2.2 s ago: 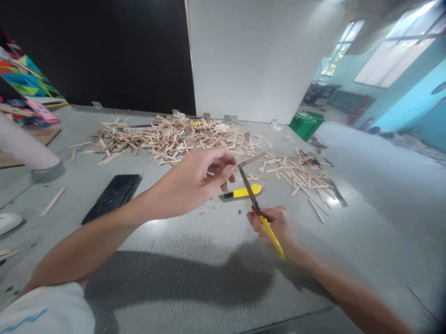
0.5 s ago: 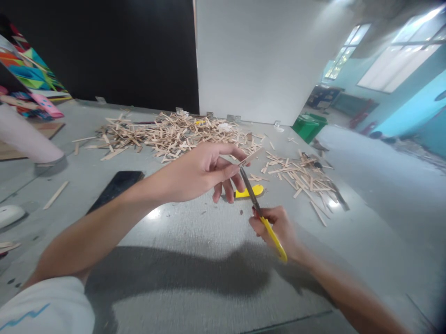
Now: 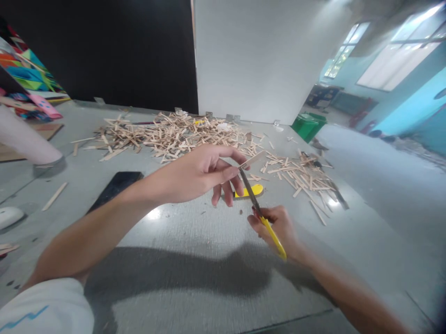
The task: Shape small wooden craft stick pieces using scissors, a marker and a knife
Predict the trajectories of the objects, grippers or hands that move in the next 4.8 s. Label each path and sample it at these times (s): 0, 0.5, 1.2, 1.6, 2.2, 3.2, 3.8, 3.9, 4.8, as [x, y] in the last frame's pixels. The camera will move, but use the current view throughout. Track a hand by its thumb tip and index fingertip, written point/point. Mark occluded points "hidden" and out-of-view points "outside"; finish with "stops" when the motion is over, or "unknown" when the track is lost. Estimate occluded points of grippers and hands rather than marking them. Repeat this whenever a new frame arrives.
scissors with red and yellow handles: [259, 212] [262, 215] [263, 217] [260, 219] [251, 208] [262, 218] [262, 212] [262, 213] [262, 217]
small wooden craft stick piece: [251, 160] [263, 163] [270, 162] [261, 149] [247, 148] [250, 156] [242, 150] [243, 150] [249, 155]
left hand: [248, 172]/[249, 173] [259, 174]/[259, 177] [264, 178]/[273, 176] [257, 170]/[259, 168] [248, 164]/[240, 165] [250, 173]/[249, 165] [247, 169]/[242, 162] [246, 170]/[243, 163] [248, 180]/[250, 168]
right hand: [246, 217]/[261, 231] [247, 219]/[268, 231] [243, 225]/[262, 238] [245, 231]/[263, 245] [243, 208]/[242, 225] [260, 226]/[256, 252] [247, 219]/[259, 233] [247, 220]/[259, 235] [249, 222]/[258, 251]

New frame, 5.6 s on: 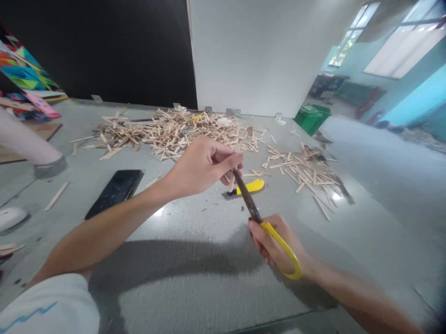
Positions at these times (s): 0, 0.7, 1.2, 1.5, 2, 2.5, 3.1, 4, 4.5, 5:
left hand: [257, 160]/[243, 175] [247, 160]/[241, 176] [248, 158]/[241, 173] [254, 155]/[244, 173] [254, 157]/[242, 175] [254, 161]/[244, 176] [251, 162]/[244, 178] [243, 170]/[229, 181] [243, 158]/[236, 176] [250, 159]/[241, 176]
right hand: [241, 223]/[262, 252] [242, 223]/[266, 261] [248, 224]/[264, 258] [247, 225]/[263, 256] [245, 225]/[260, 258] [243, 223]/[258, 255] [242, 222]/[257, 252] [250, 219]/[273, 255] [247, 221]/[260, 252] [242, 219]/[259, 251]

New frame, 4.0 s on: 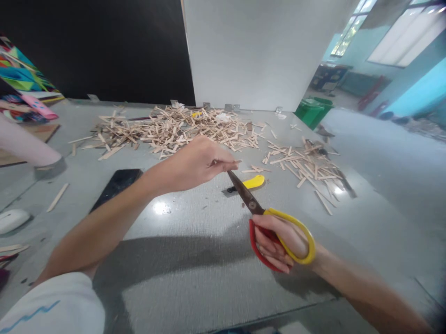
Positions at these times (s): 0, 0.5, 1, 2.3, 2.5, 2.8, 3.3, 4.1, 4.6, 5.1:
small wooden craft stick piece: [231, 163] [227, 170] [230, 171] [231, 174] [232, 174] [230, 174] [229, 167] [224, 172] [222, 172] [212, 170]
left hand: [242, 166]/[228, 178] [242, 154]/[235, 173] [248, 155]/[239, 172] [253, 158]/[241, 174] [255, 162]/[241, 174] [250, 160]/[240, 175] [245, 158]/[229, 177] [246, 159]/[225, 180] [242, 164]/[232, 180] [232, 165]/[221, 177]
right hand: [250, 215]/[273, 251] [247, 218]/[261, 248] [242, 216]/[259, 247] [238, 219]/[256, 247] [237, 221]/[259, 249] [237, 224]/[263, 254] [244, 214]/[266, 248] [245, 217]/[264, 246] [245, 215]/[269, 247] [257, 215]/[281, 248]

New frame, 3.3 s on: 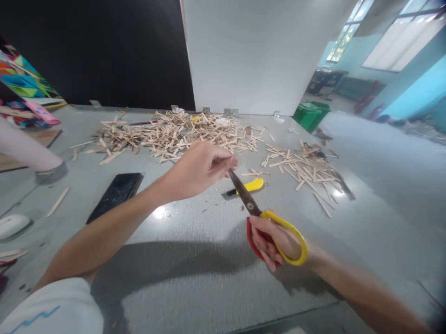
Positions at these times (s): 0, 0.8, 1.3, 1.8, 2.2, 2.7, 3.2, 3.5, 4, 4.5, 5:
scissors with red and yellow handles: [254, 211] [253, 212] [252, 211] [255, 213] [250, 214] [251, 211] [249, 213] [244, 215] [245, 212] [251, 214] [251, 215]
small wooden craft stick piece: [229, 171] [223, 176] [221, 176] [212, 174] [214, 177] [218, 182] [216, 181] [215, 175] [212, 164] [221, 176] [219, 176]
left hand: [244, 162]/[228, 180] [245, 163]/[225, 184] [241, 168]/[231, 183] [231, 169]/[221, 181] [236, 169]/[227, 180] [240, 173]/[232, 186] [234, 178]/[227, 187] [224, 170]/[206, 180] [231, 146]/[222, 162] [239, 164]/[229, 181] [239, 169]/[225, 183]
right hand: [243, 217]/[265, 251] [244, 220]/[264, 249] [245, 218]/[269, 250] [256, 218]/[280, 250] [251, 215]/[259, 252] [247, 215]/[262, 250] [246, 216]/[266, 250] [238, 221]/[265, 251] [236, 219]/[251, 239] [251, 217]/[258, 253] [250, 219]/[260, 256]

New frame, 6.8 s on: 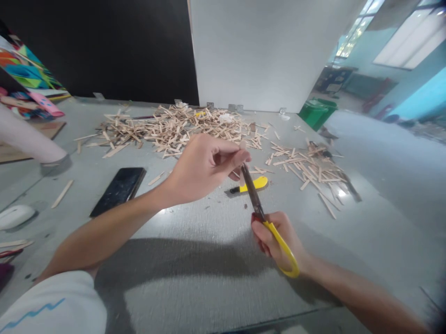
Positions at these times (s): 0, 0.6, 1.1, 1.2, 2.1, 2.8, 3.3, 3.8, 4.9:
scissors with red and yellow handles: [260, 214] [260, 216] [260, 215] [259, 215] [250, 217] [265, 212] [263, 207] [252, 210] [253, 203]
small wooden craft stick piece: [242, 174] [240, 173] [234, 168] [230, 172] [222, 183] [232, 173] [233, 163] [218, 148] [222, 166]
left hand: [263, 156]/[250, 172] [261, 158]/[247, 176] [250, 164]/[234, 179] [252, 160]/[236, 178] [234, 178]/[206, 184] [250, 157]/[246, 172] [242, 155]/[232, 175] [220, 128]/[217, 155] [233, 150]/[219, 171]
right hand: [244, 223]/[263, 247] [245, 221]/[266, 250] [247, 226]/[270, 260] [248, 230]/[267, 256] [239, 229]/[265, 248] [265, 219]/[285, 253] [261, 212]/[282, 245] [250, 216]/[261, 246] [254, 206]/[259, 240]

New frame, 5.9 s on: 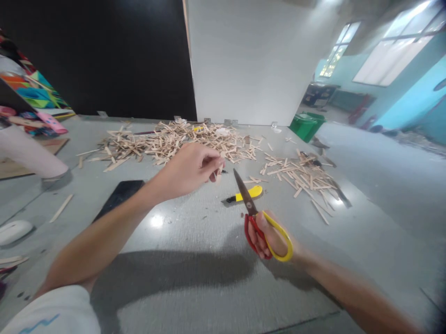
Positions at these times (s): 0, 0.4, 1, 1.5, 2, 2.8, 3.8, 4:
scissors with red and yellow handles: [252, 210] [249, 215] [248, 220] stops
small wooden craft stick piece: [219, 174] [221, 169] [220, 170] [221, 172] [221, 174] [221, 182] stops
left hand: [227, 161]/[220, 179] [230, 164]/[224, 173] [238, 167]/[223, 170] [236, 166]/[224, 171] [237, 167]/[230, 175] [235, 176]/[231, 186] [233, 185]/[228, 193] [234, 184]/[228, 193]
right hand: [256, 211]/[255, 247] [254, 217]/[253, 252] [252, 225]/[252, 257] [249, 229]/[253, 259] [257, 220]/[252, 261] [252, 220]/[260, 258] [239, 231]/[261, 255] [239, 231]/[264, 256]

